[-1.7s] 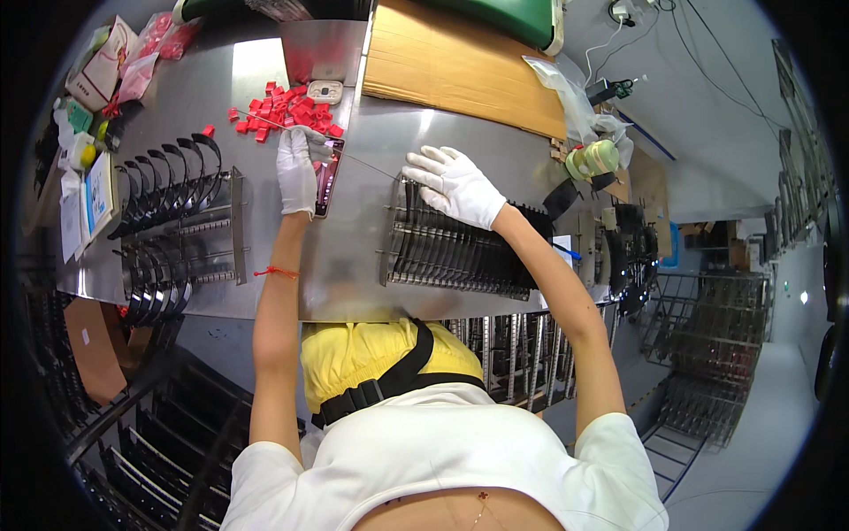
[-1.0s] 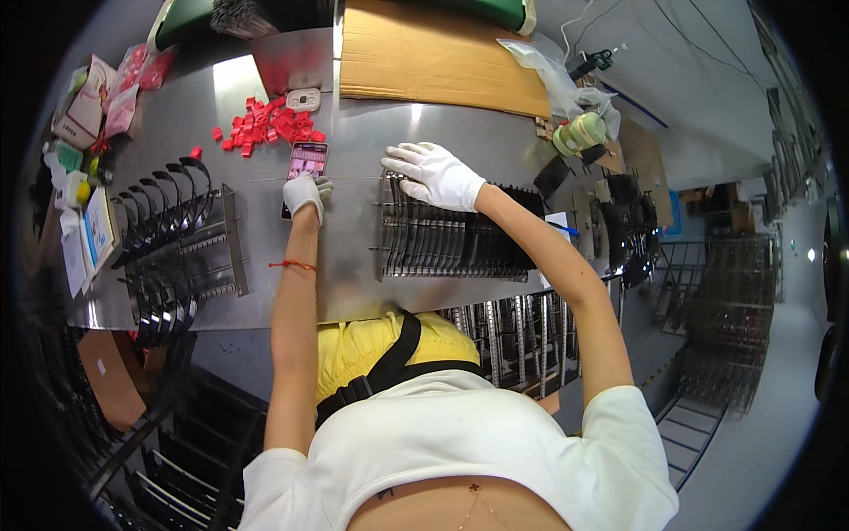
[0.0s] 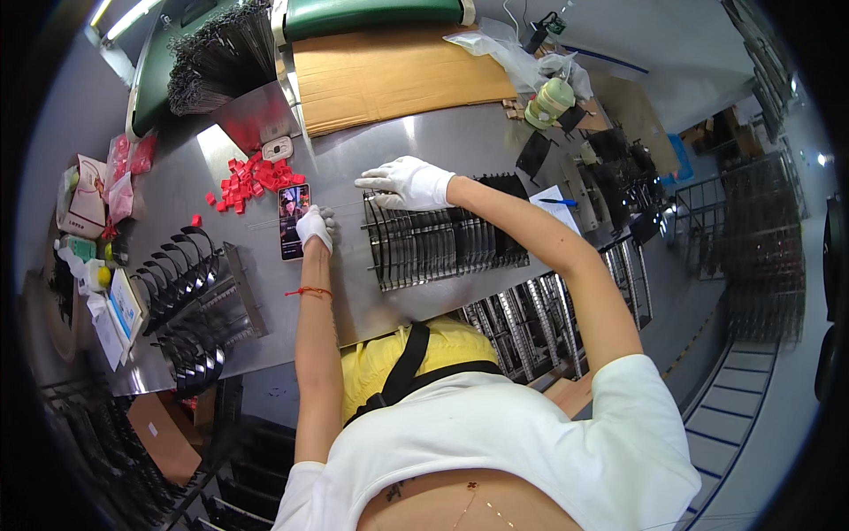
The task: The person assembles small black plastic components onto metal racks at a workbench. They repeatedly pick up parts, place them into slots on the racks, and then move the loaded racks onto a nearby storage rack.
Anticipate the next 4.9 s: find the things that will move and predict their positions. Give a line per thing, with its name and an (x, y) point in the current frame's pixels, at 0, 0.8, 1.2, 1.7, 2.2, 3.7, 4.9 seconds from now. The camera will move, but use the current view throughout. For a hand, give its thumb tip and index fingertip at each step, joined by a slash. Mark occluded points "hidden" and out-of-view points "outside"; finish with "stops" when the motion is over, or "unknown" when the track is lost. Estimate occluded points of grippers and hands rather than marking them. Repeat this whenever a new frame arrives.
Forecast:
metal rack packed with black plastic parts: (444, 232) (444, 232) (442, 238) (435, 238) (413, 235) (447, 213) (448, 201)
thin metal rod: (348, 207) (394, 207) (408, 206) (401, 202) hidden hidden hidden
left hand: (314, 203)/(323, 207) (331, 192)/(339, 206) (334, 197)/(343, 208) (330, 201)/(333, 202) (320, 199)/(326, 199) (302, 92)/(303, 96) (254, 207)/(269, 212)
right hand: (378, 201)/(359, 182) (392, 187)/(382, 175) (434, 179)/(427, 172) (456, 174)/(451, 175) (488, 149)/(470, 150) (500, 270)/(514, 265) (406, 243)/(399, 202)

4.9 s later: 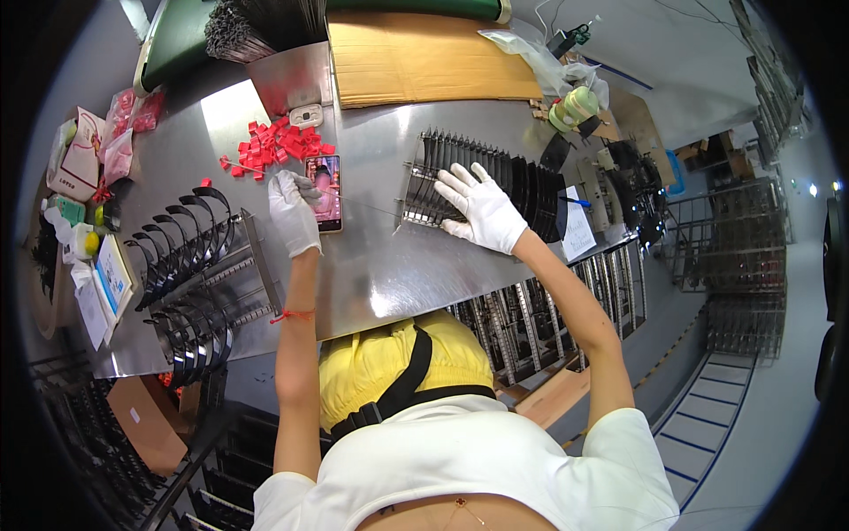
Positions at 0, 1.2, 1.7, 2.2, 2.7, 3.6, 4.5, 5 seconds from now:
thin metal rod: (325, 190) (341, 198) (345, 199) (346, 200) (369, 204) (428, 220) (399, 213) (463, 231)
left hand: (282, 173)/(297, 180) (280, 170)/(292, 174) (286, 179)/(301, 185) (294, 176)/(307, 181) (308, 185)/(321, 192) (348, 190)/(355, 197) (324, 183)/(330, 186) (391, 221)/(389, 204)
right hand: (445, 225)/(440, 183) (427, 217)/(414, 188) (426, 217)/(413, 187) (428, 218)/(415, 188) (426, 219)/(414, 188) (496, 217)/(493, 184) (489, 226)/(484, 191) (563, 210)/(571, 182)

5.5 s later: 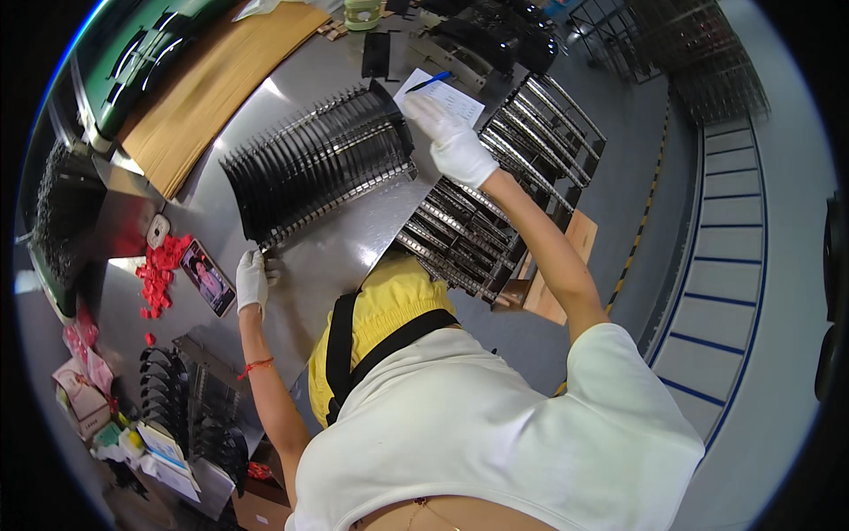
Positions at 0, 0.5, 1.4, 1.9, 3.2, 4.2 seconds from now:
metal rack packed with black plastic parts: (318, 166) (319, 168) (317, 165) (317, 165) (229, 166) (302, 225)
left hand: (259, 254)/(266, 254) (268, 259)/(268, 255) (323, 267)/(331, 263) (364, 227)/(369, 211) (262, 165)/(281, 175) (322, 225)/(306, 234)
right hand: (437, 139)/(405, 105) (434, 153)/(412, 113) (386, 72)/(371, 56) (328, 65)/(322, 65) (301, 180)/(290, 168) (376, 77)/(340, 63)

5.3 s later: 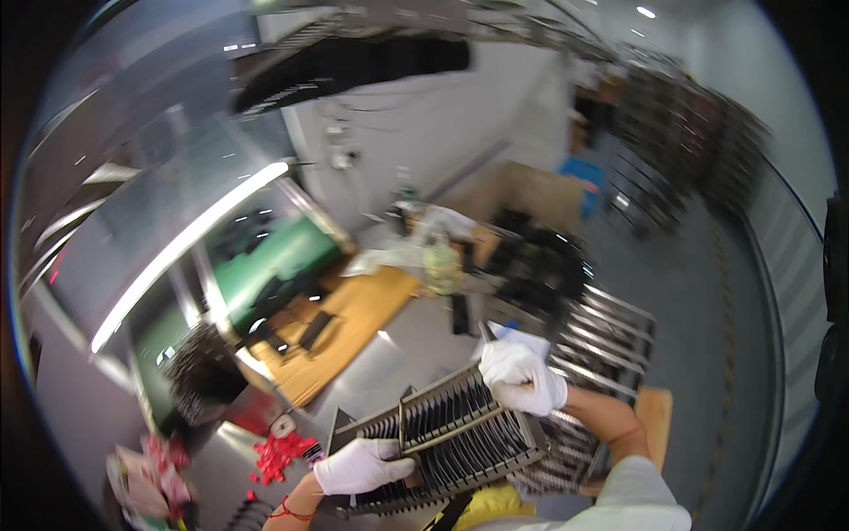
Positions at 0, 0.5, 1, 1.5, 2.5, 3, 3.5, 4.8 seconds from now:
metal rack packed with black plastic parts: (435, 442) outside outside hidden (738, 311) (719, 219) (693, 185) (605, 97)
small brown block: (413, 475) outside outside hidden hidden (720, 211) (687, 173) (598, 93)
empty metal rack: hidden hidden hidden hidden (506, 36) (506, 36) (506, 36) (555, 175)
left hand: (413, 467)/(412, 464) outside outside (727, 525)/(720, 527) (738, 302)/(731, 308) (696, 177)/(691, 186) (535, 52)/(534, 51) (602, 147)/(608, 147)
right hand: (492, 398)/(522, 392) outside unknown

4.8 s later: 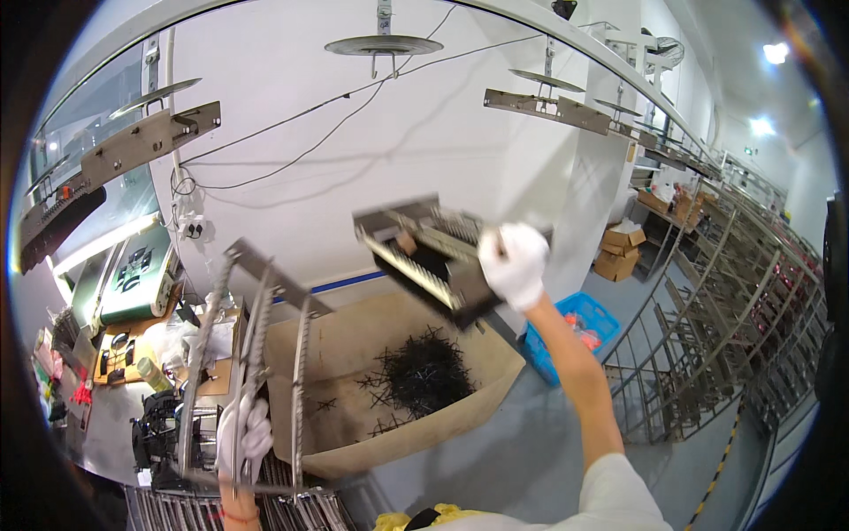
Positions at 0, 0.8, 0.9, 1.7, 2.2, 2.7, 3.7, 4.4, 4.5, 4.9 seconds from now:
metal rack packed with black plastic parts: (438, 259) (403, 96) (401, 97) hidden hidden hidden hidden hidden hidden hidden
empty metal rack: (252, 372) (151, 462) (160, 469) hidden hidden hidden hidden (82, 442) (85, 442) (76, 423)
left hand: (239, 394)/(248, 406) (220, 453)/(233, 450) (222, 469)/(235, 463) unknown
right hand: (490, 232)/(502, 256) (394, 40)/(404, 59) (389, 42)/(400, 58) outside unknown

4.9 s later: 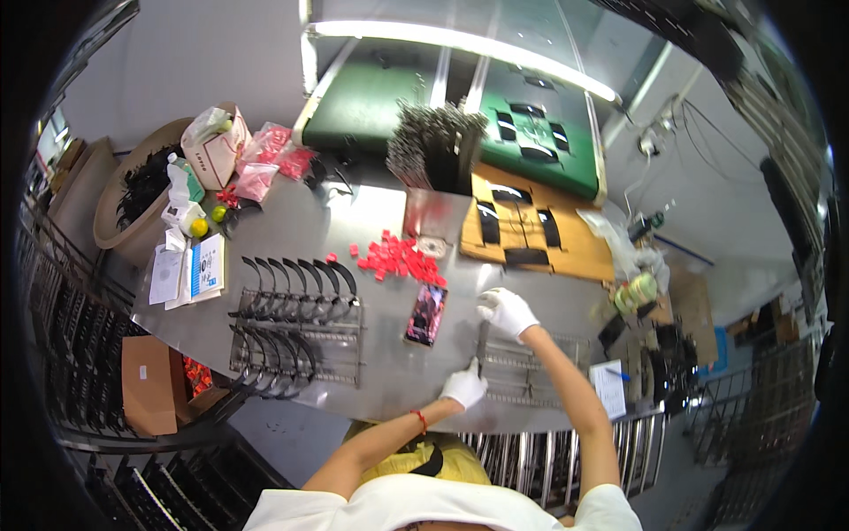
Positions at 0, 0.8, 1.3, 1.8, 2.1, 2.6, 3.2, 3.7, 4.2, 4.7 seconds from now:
empty metal rack: (533, 368) (501, 364) stops
black plastic sprue: (332, 179) (304, 169) (304, 358) (210, 394) (224, 383) (189, 364) hidden hidden hidden hidden
curved black plastic part: hidden hidden (303, 353) (330, 377) (321, 369) (321, 369) (321, 369) (321, 369) (321, 369) hidden
curved black plastic part: hidden hidden (216, 336) (163, 352) (184, 374) (345, 375) stops
thin metal rod: hidden hidden hidden hidden hidden hidden hidden (419, 94) (283, 225) (197, 355)
left hand: (483, 377)/(471, 358) (314, 392)/(322, 381) (250, 333)/(278, 326) (185, 359)/(214, 364) (236, 386)/(234, 368) (189, 367)/(184, 347) (308, 195)/(304, 163) (423, 101)/(417, 104) (115, 180)/(124, 182) (169, 344)/(177, 344)
right hand: (479, 310)/(483, 298) (307, 168)/(314, 167) (324, 319)/(336, 328) (334, 354)/(347, 349) (322, 333)/(348, 329) (358, 361)/(371, 362) (346, 359)/(356, 361) (427, 388)/(431, 386) (328, 363)/(320, 353) (263, 356)/(251, 347)

